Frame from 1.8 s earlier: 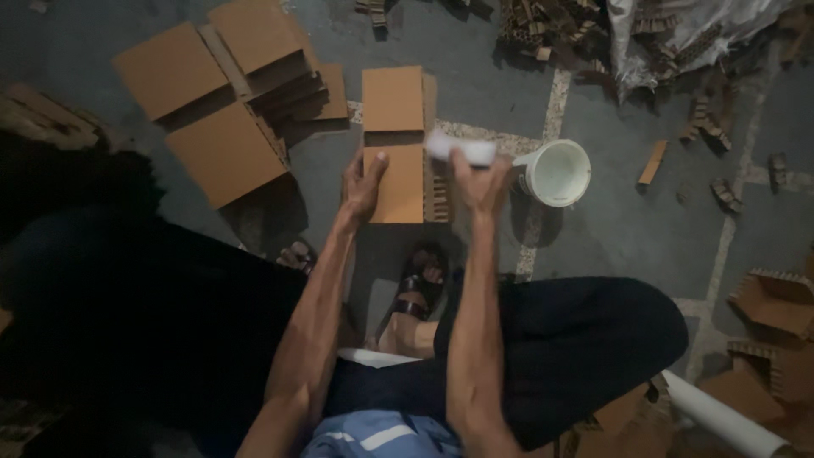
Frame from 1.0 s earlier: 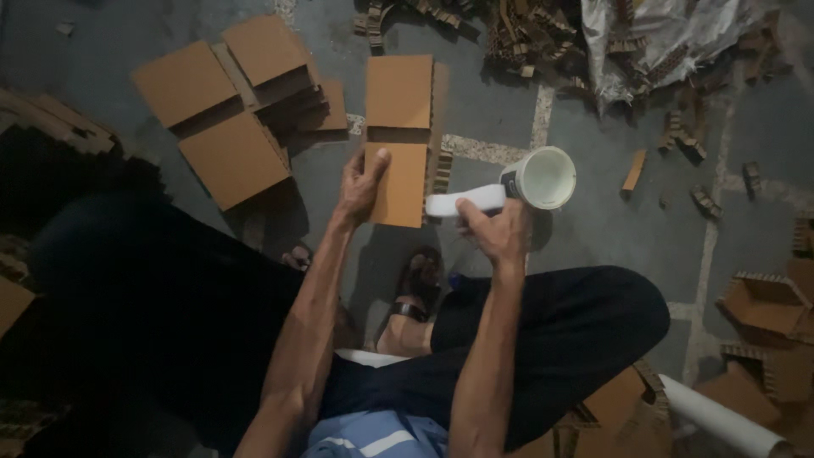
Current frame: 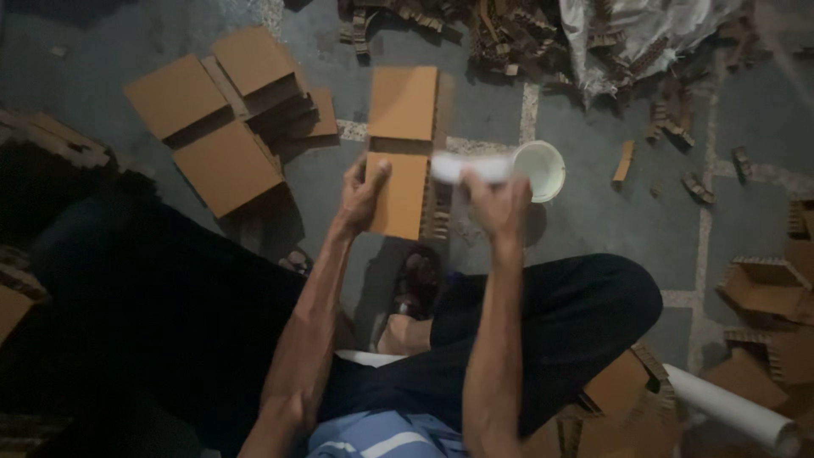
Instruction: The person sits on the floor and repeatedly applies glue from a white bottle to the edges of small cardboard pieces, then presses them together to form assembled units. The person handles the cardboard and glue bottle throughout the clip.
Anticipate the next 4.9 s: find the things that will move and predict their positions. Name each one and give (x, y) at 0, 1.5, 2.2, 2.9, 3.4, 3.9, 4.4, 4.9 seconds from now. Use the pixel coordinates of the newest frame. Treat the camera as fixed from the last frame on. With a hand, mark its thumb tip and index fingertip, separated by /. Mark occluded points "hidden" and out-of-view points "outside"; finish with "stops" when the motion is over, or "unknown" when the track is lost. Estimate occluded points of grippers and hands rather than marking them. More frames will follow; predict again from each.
folded honeycomb cardboard piece: (403, 151) (386, 159) (390, 171) (399, 177) (405, 185) stops
white glue applicator: (471, 168) (538, 167) (538, 184) (461, 180) (479, 128) (488, 129) (487, 161) (486, 172)
left hand: (387, 162)/(390, 149) (375, 158)/(351, 152) (374, 154)/(358, 150) (385, 159)/(382, 139) (388, 164)/(387, 147) (386, 167)/(392, 158) stops
right hand: (468, 172)/(475, 174) (530, 169)/(545, 169) (545, 173)/(544, 183) (456, 180)/(465, 177) (472, 130)/(483, 131) (484, 127)/(488, 132) (483, 160)/(492, 161) (485, 168)/(497, 171)

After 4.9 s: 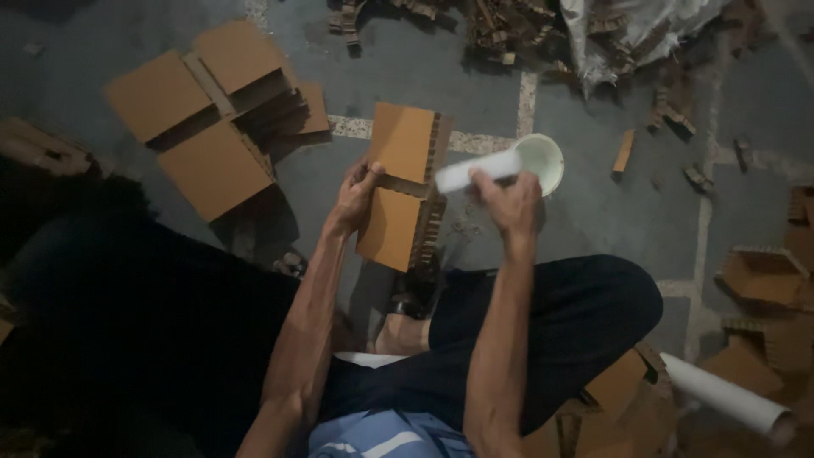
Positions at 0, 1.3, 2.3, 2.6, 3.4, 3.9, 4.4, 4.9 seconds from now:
folded honeycomb cardboard piece: (402, 187) (418, 202) (377, 158) (368, 152) (393, 151) (410, 147) (404, 155) (414, 154)
white glue applicator: (478, 170) (502, 166) (452, 260) (564, 175) (547, 175) (492, 156) (459, 148) (455, 171)
left hand: (379, 166)/(385, 154) (401, 180)/(407, 163) (348, 150)/(364, 140) (324, 138)/(363, 131) (350, 157)/(370, 171) (393, 168)/(401, 165) stops
right hand: (477, 167)/(490, 169) (495, 168)/(504, 162) (451, 260)/(461, 259) (560, 171)/(573, 177) (558, 165)/(558, 177) (490, 157)/(498, 152) (450, 148)/(461, 147) (451, 172)/(465, 177)

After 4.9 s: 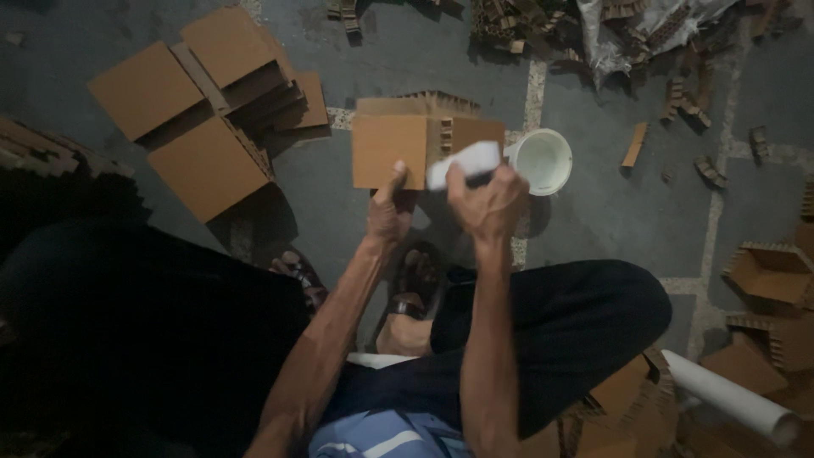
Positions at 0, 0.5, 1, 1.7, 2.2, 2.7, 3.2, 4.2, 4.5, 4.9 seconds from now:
folded honeycomb cardboard piece: (420, 146) (426, 149) (431, 145) (403, 135) (418, 136) (427, 142) (414, 119) (414, 123) stops
white glue applicator: (463, 165) (488, 129) (494, 166) (470, 170) (468, 177) (566, 177) (528, 169) (563, 153) (572, 167) (570, 177)
left hand: (400, 166)/(411, 156) (415, 175)/(422, 166) (417, 176)/(426, 164) (395, 159)/(413, 151) (397, 157)/(411, 147) (383, 153)/(401, 132) (467, 207)/(454, 189) (405, 170)/(396, 141) (407, 161)/(403, 147) (410, 165)/(408, 147)
right hand: (459, 166)/(474, 171) (476, 127)/(497, 121) (478, 167)/(495, 161) (457, 173)/(496, 162) (456, 180)/(472, 171) (558, 176)/(586, 172) (512, 176)/(525, 165) (567, 155)/(581, 157) (580, 163)/(605, 175) (580, 174)/(574, 179)

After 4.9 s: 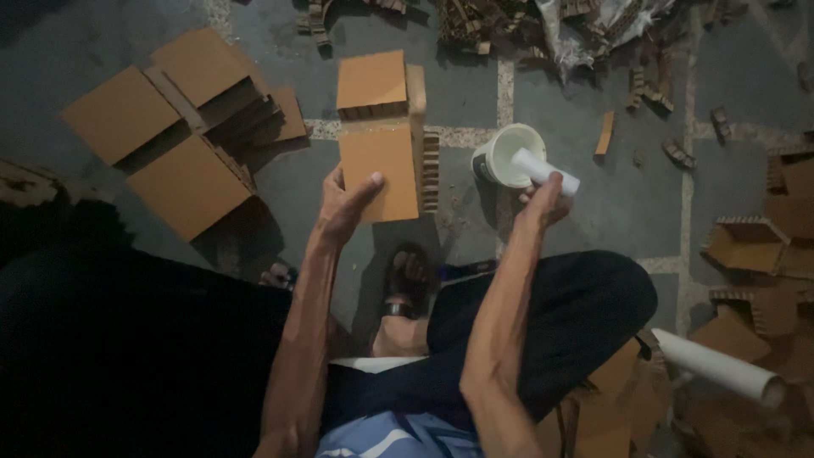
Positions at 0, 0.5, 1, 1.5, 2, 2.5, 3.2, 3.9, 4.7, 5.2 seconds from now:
folded honeycomb cardboard piece: (382, 137) (397, 142) (405, 156) (421, 161) (413, 163) (419, 169) (420, 150) (382, 139) (363, 128) (363, 128)
white glue applicator: (546, 172) (536, 170) (463, 186) (438, 184) (438, 189) (437, 180) (426, 177) (550, 188) (513, 155) (532, 155)
left hand: (380, 177)/(378, 158) (394, 188)/(386, 164) (397, 207)/(395, 186) (409, 221)/(409, 200) (403, 216)/(400, 195) (403, 219)/(403, 193) (402, 217)/(398, 191) (333, 133)/(305, 83) (375, 202)/(348, 201) (371, 199)/(347, 202)
right hand: (555, 169)/(551, 174) (546, 173)/(539, 162) (461, 198)/(465, 172) (422, 190)/(431, 166) (431, 194)/(435, 170) (425, 185)/(433, 160) (419, 187)/(424, 159) (535, 187)/(559, 175) (507, 158)/(524, 153) (533, 151)/(549, 157)

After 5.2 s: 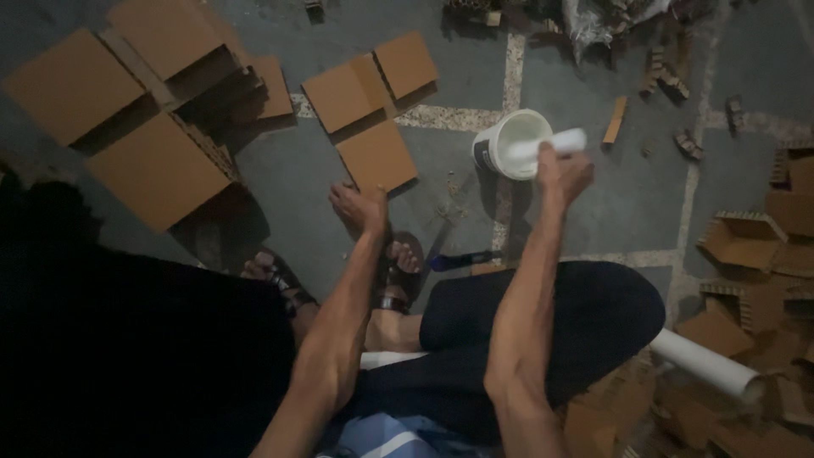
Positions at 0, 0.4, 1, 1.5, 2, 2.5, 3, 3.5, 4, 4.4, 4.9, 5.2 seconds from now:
folded honeycomb cardboard piece: (370, 107) (370, 107) (373, 101) (368, 115) (365, 124) (372, 132) (381, 138) (379, 137) (378, 144) (377, 140) (378, 138) (392, 142)
white glue applicator: (547, 145) (492, 148) (432, 143) (451, 160) (432, 180) (433, 176) (428, 119) (430, 164) (437, 114) (446, 181) (447, 164) (565, 149)
left hand: (376, 182)/(350, 184) (373, 186)/(346, 185) (378, 176)/(362, 175) (374, 164)/(368, 162) (378, 163)/(366, 159) (385, 166)/(370, 160) (392, 172)/(376, 160) (389, 170)/(371, 160) (389, 167)/(374, 158) (384, 162)/(373, 155) (386, 161)/(378, 161) (389, 166)/(346, 144)
right hand: (549, 142)/(564, 148) (505, 147)/(501, 144) (450, 134)/(436, 132) (459, 156)/(452, 157) (423, 181)/(443, 172) (422, 178)/(441, 174) (417, 121)/(437, 124) (423, 169)/(436, 165) (425, 119)/(444, 116) (437, 190)/(460, 181) (439, 179)/(454, 171) (550, 149)/(567, 150)

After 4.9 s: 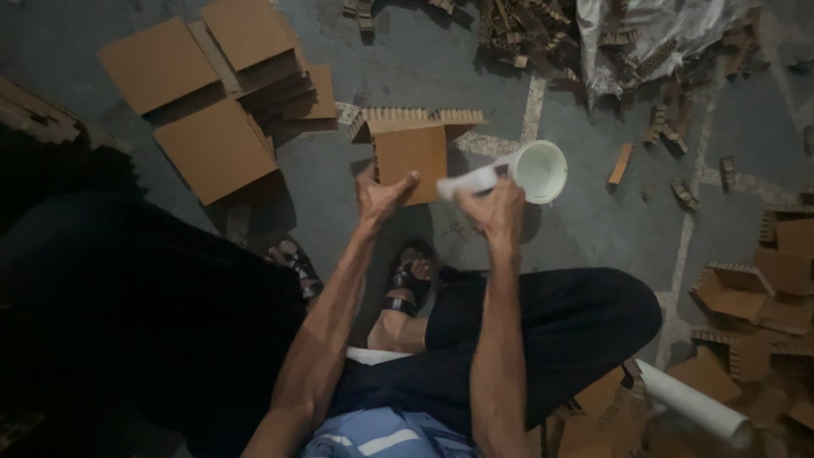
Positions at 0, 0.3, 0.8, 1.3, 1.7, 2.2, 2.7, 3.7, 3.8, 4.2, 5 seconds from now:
folded honeycomb cardboard piece: (412, 151) (423, 157) (426, 165) (425, 162) (427, 166) (426, 169) (424, 175) (432, 165) (428, 170) (427, 164) (433, 154)
white glue applicator: (471, 182) (579, 180) (545, 173) (554, 179) (514, 164) (481, 163) (440, 144) (482, 145) (450, 137) (489, 169) (523, 167)
left hand: (416, 173)/(407, 174) (418, 179)/(378, 156) (422, 192)/(391, 160) (420, 184)/(401, 162) (424, 186)/(406, 163) (422, 191)/(403, 164) (424, 193)/(401, 161) (426, 184)/(405, 155) (424, 186)/(407, 158) (422, 184)/(406, 158) (424, 176)/(414, 146)
right hand: (462, 195)/(476, 190) (566, 178)/(580, 181) (529, 176)/(555, 184) (551, 175)/(556, 184) (509, 172)/(516, 159) (473, 168)/(474, 146) (437, 145)/(434, 125) (471, 155)/(480, 134) (436, 145)/(447, 122) (487, 175)/(489, 153) (516, 176)/(529, 160)

